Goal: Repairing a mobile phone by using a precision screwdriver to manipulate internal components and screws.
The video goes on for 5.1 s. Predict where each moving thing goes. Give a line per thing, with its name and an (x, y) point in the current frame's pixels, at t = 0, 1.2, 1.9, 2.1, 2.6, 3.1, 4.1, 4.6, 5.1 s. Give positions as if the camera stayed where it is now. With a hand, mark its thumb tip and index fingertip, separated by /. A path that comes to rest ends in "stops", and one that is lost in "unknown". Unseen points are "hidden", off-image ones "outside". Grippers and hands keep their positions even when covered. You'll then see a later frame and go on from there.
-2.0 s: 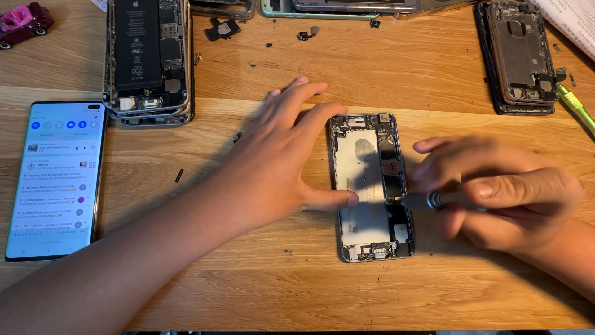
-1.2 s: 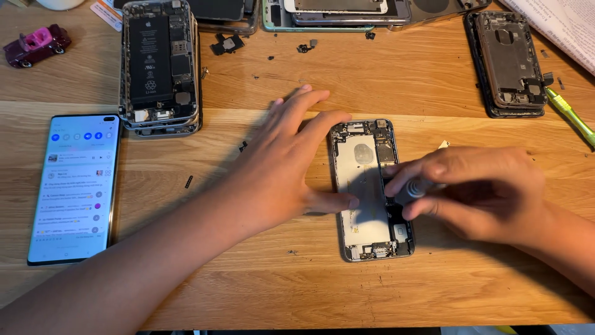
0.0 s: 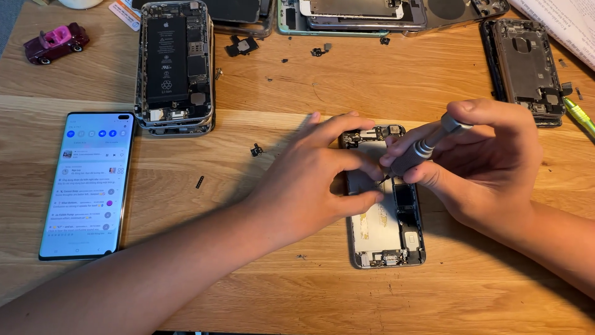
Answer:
silver precision screwdriver: (421, 150) (424, 149) (429, 148) (429, 149) (430, 149) (454, 163) (456, 186) (455, 191) (459, 197)
left hand: (383, 202)/(383, 181) (380, 198)/(385, 181) (382, 199)/(383, 189) (381, 200)/(383, 190) (381, 198)/(382, 189) (388, 244)/(387, 158) (386, 276)/(402, 165) stops
right hand: (411, 179)/(457, 114) (411, 174)/(460, 110) (414, 175)/(467, 109) (415, 175)/(469, 110) (415, 173)/(468, 111) (436, 190)/(504, 132) (447, 219)/(489, 163) (451, 224)/(486, 171) (464, 218)/(494, 176)

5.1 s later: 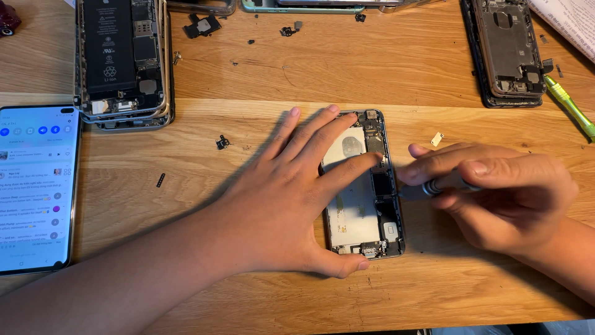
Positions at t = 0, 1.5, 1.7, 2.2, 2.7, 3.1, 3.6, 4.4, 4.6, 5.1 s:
silver precision screwdriver: (435, 186) (423, 172) (402, 159) (376, 158) (393, 146) (396, 146) (396, 148) (427, 132) (420, 136) (421, 146)
opened phone chassis with empty white battery bay: (363, 184) (361, 189) (358, 189) (356, 187) (358, 187) (358, 188) (358, 189) (360, 185) (360, 186) (354, 175)
left hand: (364, 267)/(377, 154) (348, 206)/(370, 151) (334, 181)/(358, 157) (333, 179)/(352, 172) (350, 205)/(357, 191) (356, 207)/(356, 193) (353, 202)/(356, 193) (354, 266)/(358, 145) (352, 286)/(366, 149) (338, 272)/(354, 143)
right hand: (440, 207)/(469, 163) (416, 206)/(456, 146) (396, 193)/(429, 121) (373, 189)/(394, 124) (381, 177)/(419, 104) (386, 176)/(428, 103) (386, 176)/(428, 105) (408, 161)/(474, 86) (405, 163)/(466, 92) (408, 174)/(464, 101)

